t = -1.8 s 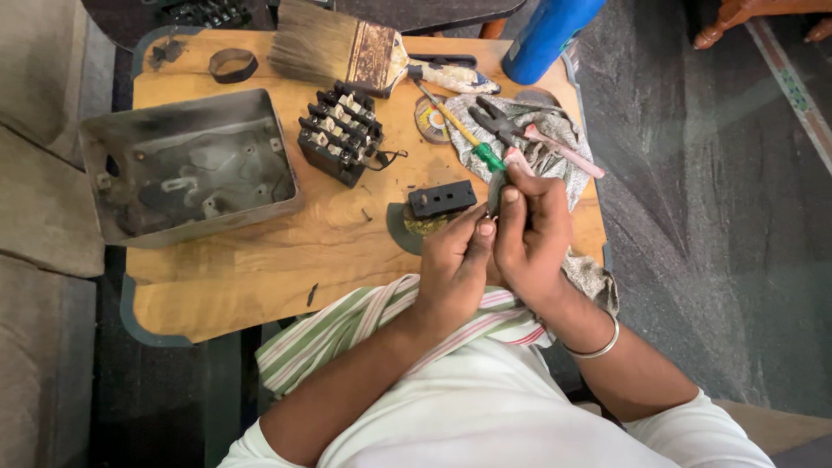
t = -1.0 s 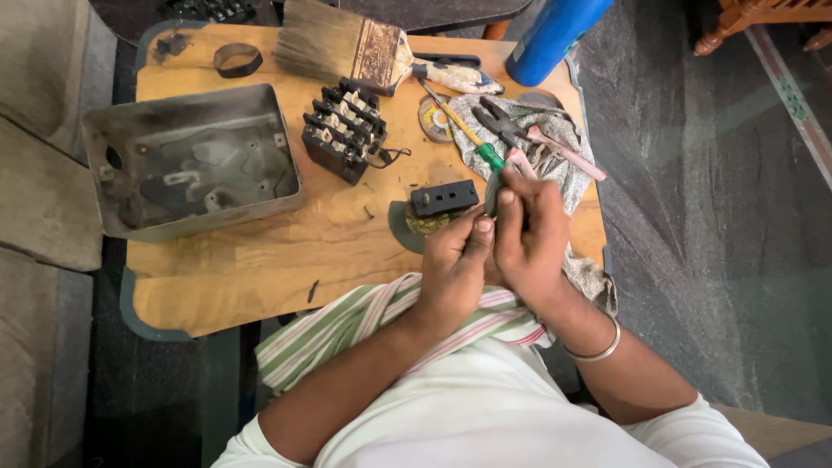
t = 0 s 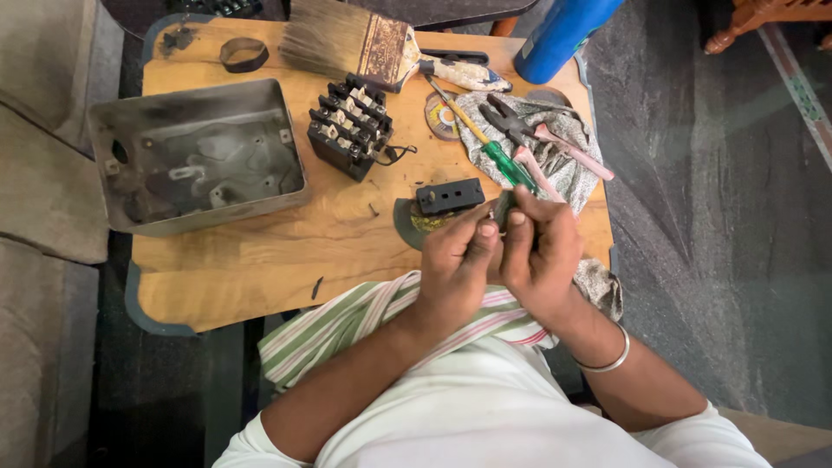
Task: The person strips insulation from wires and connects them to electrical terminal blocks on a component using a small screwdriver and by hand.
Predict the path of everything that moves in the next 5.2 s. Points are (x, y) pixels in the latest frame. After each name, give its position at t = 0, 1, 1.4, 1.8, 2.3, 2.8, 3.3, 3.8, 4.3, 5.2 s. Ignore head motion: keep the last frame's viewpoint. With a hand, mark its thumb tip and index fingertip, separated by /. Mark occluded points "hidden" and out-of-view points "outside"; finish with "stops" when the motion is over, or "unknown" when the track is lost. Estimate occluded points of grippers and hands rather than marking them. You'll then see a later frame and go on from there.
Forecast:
small metal contact piece: (491, 216) (490, 207) (495, 215) (491, 209) (492, 208) (501, 219) (505, 221) (507, 223) (497, 215) (510, 226)
grey abrasive disc fragment: (503, 208) (504, 205) (514, 187) (507, 207) (505, 197) (518, 197) (513, 200) (511, 200) (506, 204) (518, 203)
left hand: (495, 223)/(505, 196) (490, 217)/(505, 202) (492, 225)/(503, 204) (490, 218)/(505, 197) (490, 215)/(502, 219) (501, 226)/(512, 223) (505, 229)/(515, 218) (509, 231)/(517, 221) (499, 225)/(508, 199) (507, 231)/(521, 217)
right hand: (520, 212)/(524, 201) (522, 204)/(524, 199) (534, 189)/(533, 180) (529, 210)/(529, 197) (524, 197)/(522, 189) (540, 190)/(536, 184) (534, 194)/(530, 187) (533, 194)/(530, 190) (527, 204)/(526, 196) (539, 204)/(541, 197)

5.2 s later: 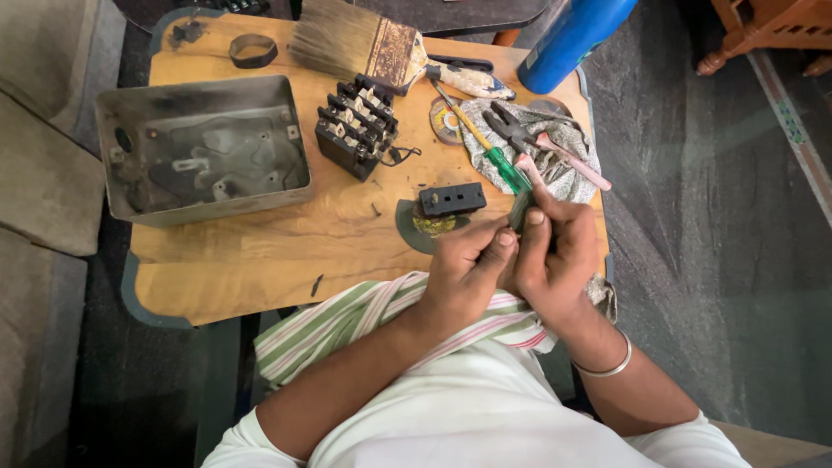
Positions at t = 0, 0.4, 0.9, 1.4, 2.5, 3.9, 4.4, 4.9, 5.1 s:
small metal contact piece: (512, 231) (503, 228) (499, 236) (500, 231) (505, 227) (495, 218) (495, 213) (492, 216) (498, 220)
grey abrasive disc fragment: (520, 209) (511, 210) (509, 220) (554, 195) (518, 209) (504, 208) (503, 205) (502, 208) (505, 202)
left hand: (510, 237)/(523, 223) (504, 236)/(517, 220) (497, 230)/(504, 248) (495, 239)/(519, 218) (509, 230)/(514, 203) (494, 222)/(506, 205) (495, 220)/(504, 201) (489, 218)/(501, 232) (493, 223)/(510, 221)
right hand: (541, 211)/(542, 205) (530, 213)/(532, 204) (526, 216)/(527, 208) (576, 187)/(569, 182) (535, 213)/(538, 181) (527, 204)/(511, 181) (526, 203)/(511, 181) (523, 202)/(507, 180) (527, 200)/(513, 175)

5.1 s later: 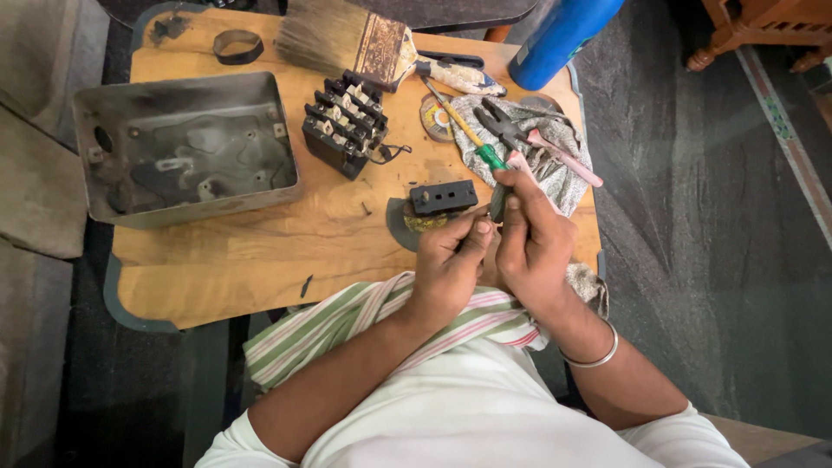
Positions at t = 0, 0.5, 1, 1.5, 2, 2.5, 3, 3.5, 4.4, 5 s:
grey abrasive disc fragment: (498, 202) (502, 199) (500, 200) (493, 209) (534, 163) (494, 211) (495, 195) (490, 200) (522, 214) (546, 223)
small dirty rag: (586, 286) (586, 286) (586, 286) (586, 286) (586, 286) (586, 286) (586, 286) (586, 286) (586, 286) (560, 252)
left hand: (486, 223)/(503, 221) (493, 229)/(504, 209) (494, 230)/(499, 206) (486, 221)/(495, 206) (488, 230)/(500, 204) (483, 220)/(489, 195) (491, 228)/(497, 213) (490, 228)/(496, 208) (490, 227)/(509, 203) (502, 222)/(511, 199)
right hand: (519, 200)/(505, 175) (524, 199)/(511, 175) (523, 198)/(507, 176) (517, 204)/(500, 184) (551, 160)/(533, 144) (514, 207)/(508, 196) (519, 192)/(512, 185) (511, 193)/(501, 183) (504, 245)/(499, 225) (563, 224)/(572, 221)

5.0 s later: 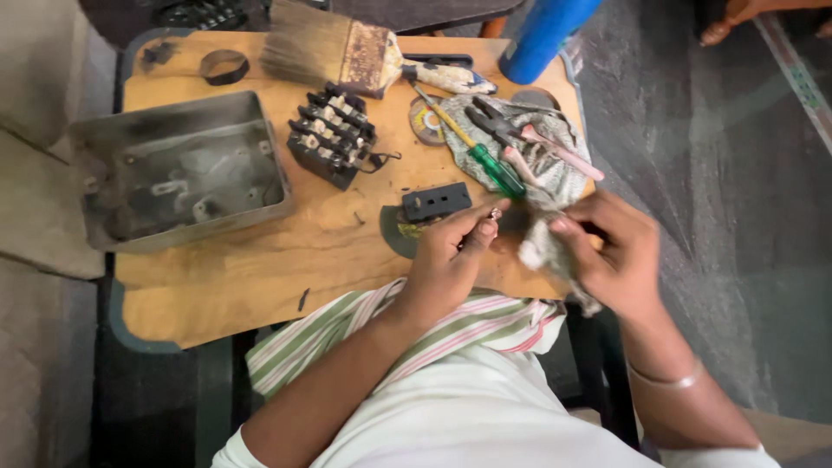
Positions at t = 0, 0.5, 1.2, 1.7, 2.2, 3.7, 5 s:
small metal contact piece: (495, 214) (495, 219) (494, 226) (508, 214) (488, 208) (481, 213) (478, 215)
grey abrasive disc fragment: (512, 221) (512, 221) (512, 221) (512, 221) (512, 221) (508, 239) hidden
small dirty rag: (551, 252) (521, 226) (521, 246) (570, 226) (542, 256) (565, 310) (565, 310)
left hand: (494, 225)/(502, 201) (503, 253)/(500, 188) (501, 240)/(486, 228) (492, 232)/(481, 224) (484, 226)/(471, 215) (472, 218)/(456, 220) (475, 219)/(466, 208)
right hand: (557, 222)/(565, 219) (512, 226)/(509, 215) (529, 214)/(524, 219) (611, 182)/(574, 175) (532, 262)/(565, 261) (511, 265)/(523, 236) (503, 220)/(498, 224)

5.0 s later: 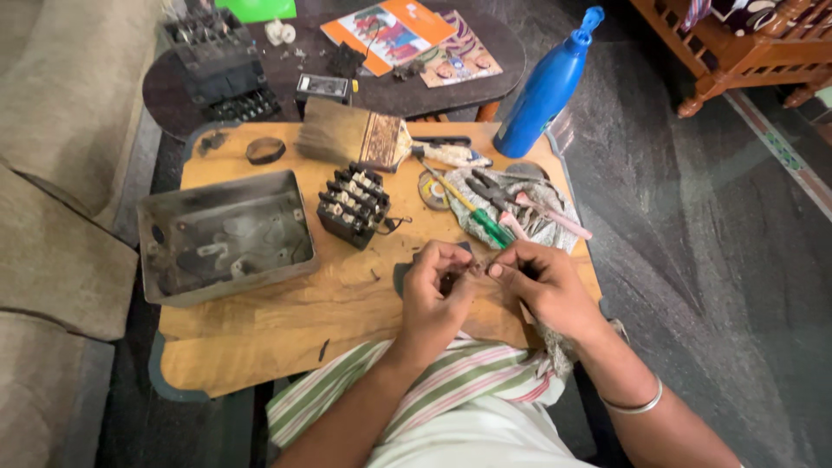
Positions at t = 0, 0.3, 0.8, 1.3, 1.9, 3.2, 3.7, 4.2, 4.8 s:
small metal contact piece: (477, 268) (484, 268) (484, 266) (493, 273) (493, 269) (492, 276) (492, 278) (489, 287) (484, 294)
grey abrasive disc fragment: hidden hidden (524, 269) (519, 250) (508, 279) (506, 277) (515, 275) (503, 278) (493, 274)
left hand: (475, 272)/(466, 262) (484, 274)/(486, 274) (480, 273)/(482, 272) (491, 279)/(490, 280) (489, 276)/(485, 272) (491, 281)/(486, 282) (492, 282)/(486, 282) (495, 291)/(486, 291) (490, 298)/(491, 294)
right hand: (501, 272)/(497, 276) (513, 253)/(507, 273) (511, 270)/(531, 250) (507, 262)/(512, 255) (514, 271)/(511, 278) (509, 269)/(510, 279) (520, 259)/(520, 275) (507, 266)/(511, 274) (501, 255)/(509, 268)

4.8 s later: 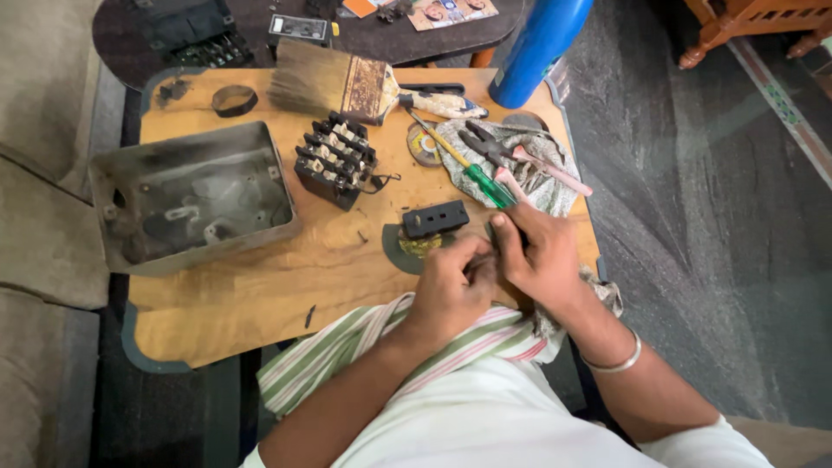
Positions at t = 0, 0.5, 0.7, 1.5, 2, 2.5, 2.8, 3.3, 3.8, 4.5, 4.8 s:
small metal contact piece: (482, 259) (483, 251) (480, 243) (474, 241) (479, 242) (481, 251) (474, 243) (481, 245) (474, 236) (476, 241) (471, 231)
left hand: (489, 262)/(490, 259) (491, 257)/(487, 258) (486, 248)/(484, 251) (482, 247)/(478, 249) (483, 248)/(478, 250) (484, 252)/(482, 251) (482, 249)/(480, 253) (489, 249)/(485, 250) (481, 243)/(479, 245) (484, 244)/(480, 247) (480, 238)/(478, 240)
right hand: (502, 217)/(509, 230) (501, 229)/(506, 236) (502, 229)/(505, 237) (492, 233)/(506, 249) (518, 220)/(520, 228) (496, 220)/(500, 230) (498, 221)/(505, 236) (498, 221)/(501, 230) (496, 222)/(502, 237) (492, 219)/(494, 229) (490, 218)/(495, 229)

